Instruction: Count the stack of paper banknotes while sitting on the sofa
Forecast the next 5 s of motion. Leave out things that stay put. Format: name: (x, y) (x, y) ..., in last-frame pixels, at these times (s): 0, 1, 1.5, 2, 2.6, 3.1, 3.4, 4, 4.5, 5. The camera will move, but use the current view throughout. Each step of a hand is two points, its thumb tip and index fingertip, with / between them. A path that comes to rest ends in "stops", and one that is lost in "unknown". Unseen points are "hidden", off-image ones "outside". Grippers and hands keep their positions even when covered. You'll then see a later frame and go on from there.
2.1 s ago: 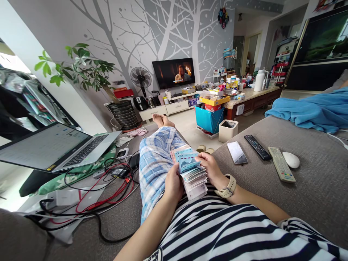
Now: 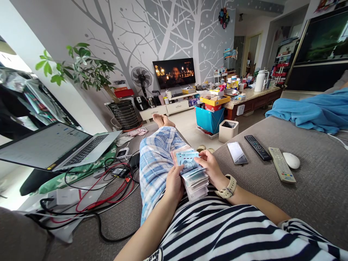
right hand: (194, 158)/(199, 156) (194, 158)/(197, 162) (194, 159)/(196, 161) (195, 157)/(197, 163) (196, 157)/(197, 163) (195, 157)/(197, 162) (196, 155)/(197, 163) (194, 158)/(199, 157) (195, 157)/(200, 163) (196, 157)/(198, 162)

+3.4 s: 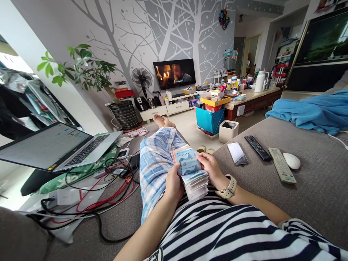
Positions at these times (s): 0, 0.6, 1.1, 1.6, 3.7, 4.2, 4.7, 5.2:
left hand: (182, 164)/(184, 160) (185, 165)/(185, 162) (183, 165)/(185, 162) (183, 165)/(186, 160) (182, 164)/(183, 162) (182, 166)/(183, 166) stops

